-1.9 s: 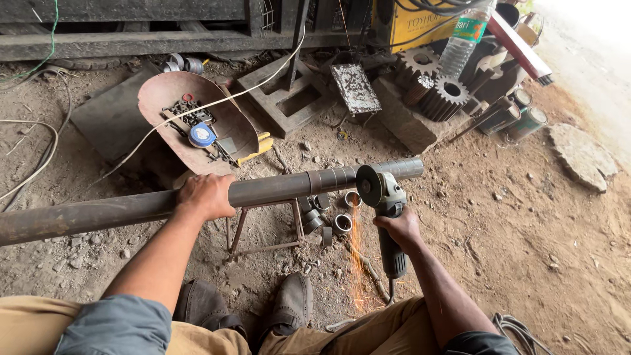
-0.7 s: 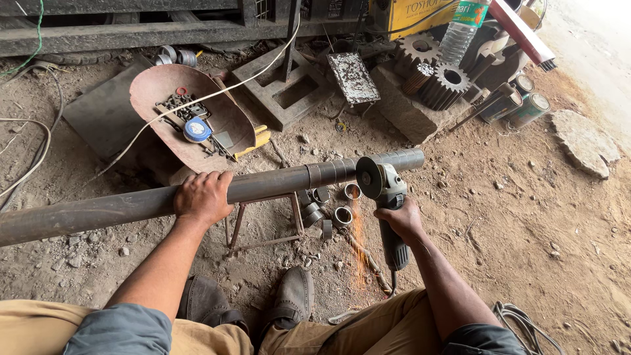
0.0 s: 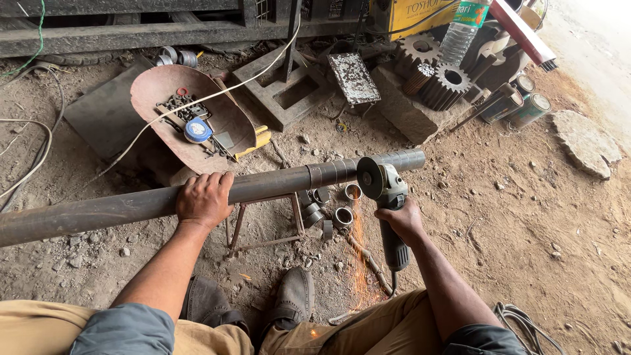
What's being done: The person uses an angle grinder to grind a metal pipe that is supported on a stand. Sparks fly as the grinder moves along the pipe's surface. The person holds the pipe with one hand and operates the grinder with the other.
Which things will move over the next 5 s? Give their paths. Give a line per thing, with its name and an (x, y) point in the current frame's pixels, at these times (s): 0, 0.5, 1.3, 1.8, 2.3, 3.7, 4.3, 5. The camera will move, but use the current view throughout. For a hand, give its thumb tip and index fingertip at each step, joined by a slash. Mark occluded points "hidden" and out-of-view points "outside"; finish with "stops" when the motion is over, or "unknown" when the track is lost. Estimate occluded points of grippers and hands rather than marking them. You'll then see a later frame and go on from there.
left hand: (231, 206)/(228, 174) (230, 208)/(229, 183) (225, 204)/(227, 182) (228, 206)/(227, 181) (232, 207)/(228, 179) (222, 206)/(221, 188) (225, 206)/(224, 181) (232, 210)/(226, 176)

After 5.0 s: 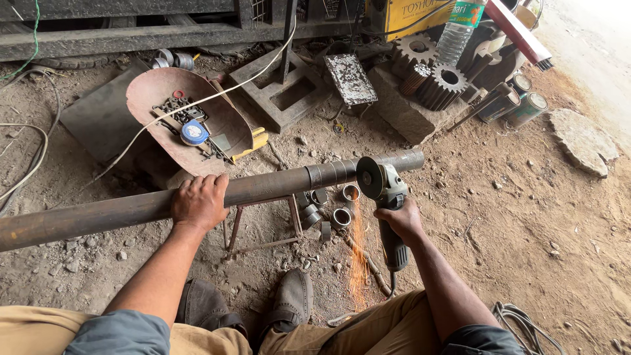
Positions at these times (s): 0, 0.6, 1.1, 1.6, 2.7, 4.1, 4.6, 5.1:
left hand: (228, 211)/(222, 177) (220, 213)/(219, 185) (217, 208)/(215, 188) (218, 209)/(214, 187) (220, 209)/(216, 182) (221, 210)/(215, 180) (219, 213)/(217, 188) (221, 210)/(217, 186)

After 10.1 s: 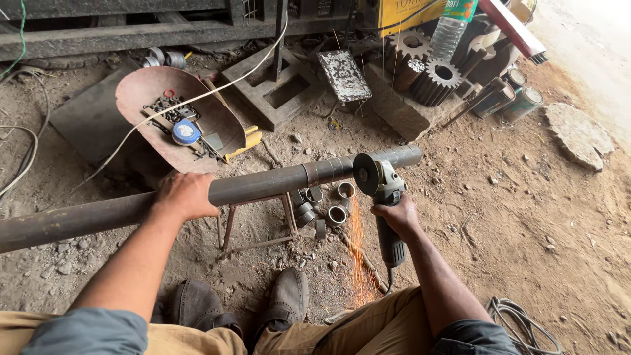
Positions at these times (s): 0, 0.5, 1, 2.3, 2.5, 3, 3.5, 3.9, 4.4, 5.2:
left hand: (214, 212)/(209, 186) (213, 210)/(209, 181) (217, 209)/(210, 181) (218, 208)/(211, 174) (216, 208)/(212, 171) (207, 208)/(206, 187) (215, 208)/(209, 177) (215, 207)/(209, 173) (213, 214)/(212, 186) (217, 207)/(210, 185)

